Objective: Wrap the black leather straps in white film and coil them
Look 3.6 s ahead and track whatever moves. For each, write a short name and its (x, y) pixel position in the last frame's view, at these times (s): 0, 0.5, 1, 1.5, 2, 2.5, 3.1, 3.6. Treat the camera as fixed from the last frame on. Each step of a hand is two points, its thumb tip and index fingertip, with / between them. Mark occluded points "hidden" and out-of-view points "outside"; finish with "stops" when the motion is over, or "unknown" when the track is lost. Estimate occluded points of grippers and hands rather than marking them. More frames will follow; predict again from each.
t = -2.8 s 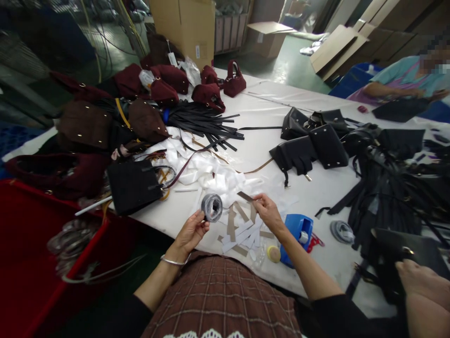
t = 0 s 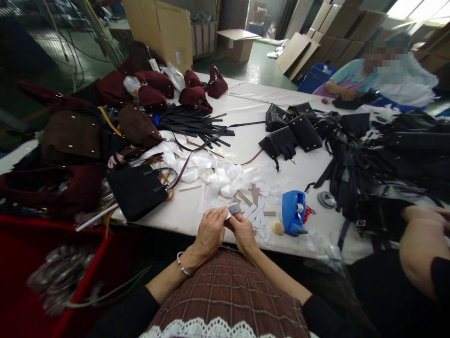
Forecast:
coiled black strap in white film: (233, 211) (232, 214) (237, 212) (241, 210) (248, 213) (247, 207) (253, 214) (253, 216)
small paper strip: (228, 215) (228, 213) (243, 213) (248, 209) (256, 211) (254, 206) (256, 217) (255, 219)
piece of clear tape: hidden hidden hidden (301, 223) (302, 234) (300, 249) (258, 221) (256, 220)
left hand: (220, 224)/(230, 209) (229, 214)/(230, 211) (243, 210)/(240, 211) (249, 207)/(245, 207) (257, 208)/(253, 209) (254, 205)/(253, 205) (259, 218)/(257, 215) (255, 217)/(254, 215)
right hand: (227, 215)/(226, 216) (231, 215)/(230, 218) (266, 213)/(264, 214) (302, 221)/(300, 224) (305, 235)/(304, 239) (294, 241)/(297, 248) (259, 220)/(259, 224) (257, 223)/(260, 228)

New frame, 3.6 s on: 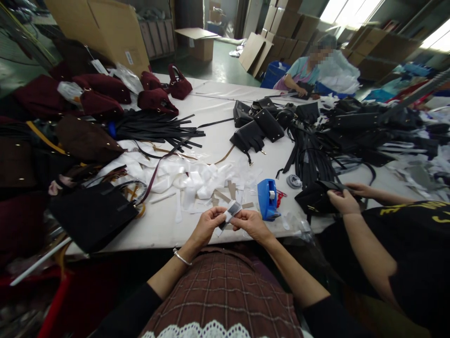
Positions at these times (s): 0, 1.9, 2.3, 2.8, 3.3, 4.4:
coiled black strap in white film: (231, 212) (292, 179) stops
long black leather strap: (210, 124) (210, 124) (210, 124) (210, 124) (202, 130) (251, 178)
left hand: (227, 215)/(227, 212) (194, 202)/(194, 209) (182, 214)/(181, 214) (174, 214)/(172, 214) (174, 212)/(173, 212) unknown
right hand: (229, 220)/(234, 224) (287, 145)/(286, 150) (213, 168)/(215, 170) (199, 148)/(200, 150) (181, 153)/(180, 153) (245, 170)/(245, 171)

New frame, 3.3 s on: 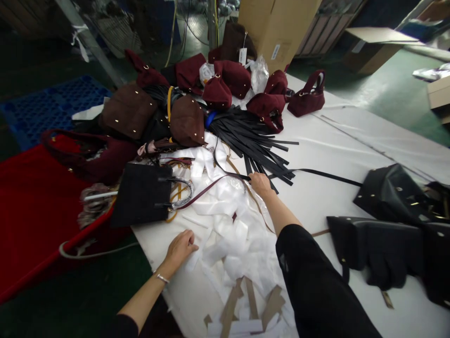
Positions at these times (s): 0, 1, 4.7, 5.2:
long black leather strap: (295, 170) (316, 297) (227, 298) outside
right hand: (249, 181)/(247, 180) (321, 299)/(319, 294) (173, 268)/(182, 252) outside

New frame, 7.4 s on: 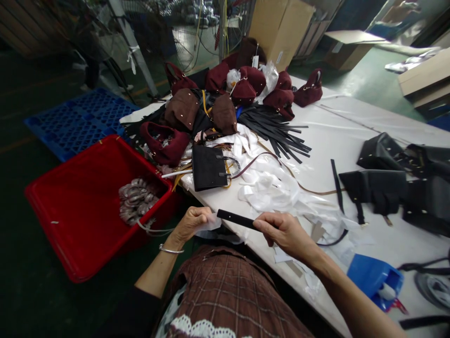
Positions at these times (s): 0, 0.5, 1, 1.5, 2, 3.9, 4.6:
long black leather strap: (244, 222) (237, 224) (235, 227) (227, 222) (225, 225) (220, 236) (241, 223)
translucent white film sleeve: (212, 222) (206, 222) (206, 223) (196, 220) (207, 222) (198, 258) (220, 230)
left hand: (206, 218)/(209, 226) (202, 216)/(205, 224) (204, 219)/(207, 222) (193, 217)/(196, 221) (205, 219)/(207, 221) (188, 235)/(192, 223) (221, 224)/(217, 227)
right hand: (253, 223)/(260, 238) (247, 223)/(254, 238) (244, 226)/(252, 240) (235, 222)/(243, 237) (231, 224)/(238, 238) (218, 225)/(212, 222) (239, 204)/(237, 196)

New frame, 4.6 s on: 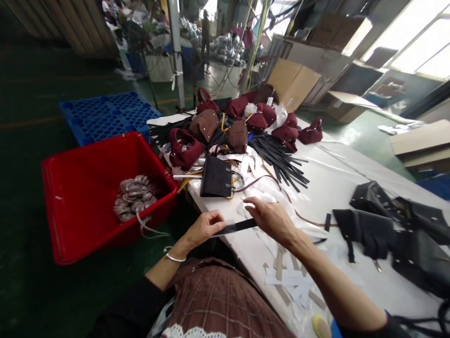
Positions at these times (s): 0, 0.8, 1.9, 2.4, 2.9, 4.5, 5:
long black leather strap: (245, 224) (238, 219) (240, 160) (245, 106) (228, 117) (253, 60) (275, 91)
translucent white film sleeve: (225, 228) (228, 222) (210, 205) (211, 187) (200, 171) (200, 165) (217, 168)
left hand: (228, 222)/(222, 226) (236, 211)/(234, 215) (225, 190)/(221, 191) (231, 140)/(223, 142) (256, 51)/(250, 65) outside/(264, 17) (332, 34)/(293, 72)
right hand: (247, 206)/(245, 201) (237, 202)/(233, 195) (274, 100)/(274, 95) outside (217, 22)/(211, 44) outside/(293, 18) (325, 13)/(312, 87)

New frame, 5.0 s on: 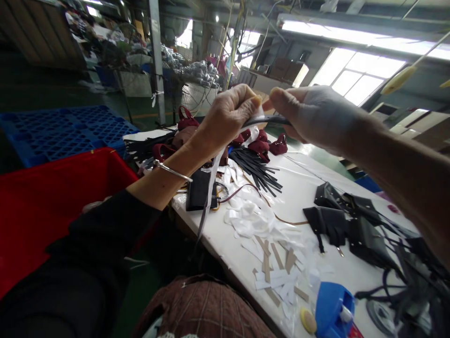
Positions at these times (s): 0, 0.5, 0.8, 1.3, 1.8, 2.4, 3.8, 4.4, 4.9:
long black leather strap: (250, 123) (286, 134) (279, 180) (286, 207) (264, 234) (270, 211) (257, 233) (269, 191) (246, 220)
translucent white film sleeve: (213, 176) (277, 142) (279, 180) (286, 207) (264, 234) (270, 211) (257, 233) (269, 191) (246, 220)
left hand: (275, 99)/(259, 114) (287, 153)/(286, 148) (266, 177)/(265, 178) (284, 220)/(288, 231) (262, 221)/(252, 229) (269, 222)/(270, 234) (251, 220)/(244, 233) (263, 214)/(264, 221) (231, 201)/(233, 200)
right hand: (270, 90)/(271, 121) (296, 104)/(290, 111) (304, 196)/(297, 200) (290, 192)/(284, 183) (273, 234)/(271, 251) (271, 218)/(267, 223) (260, 218)/(256, 240) (274, 183)/(266, 181) (250, 223)/(254, 235)

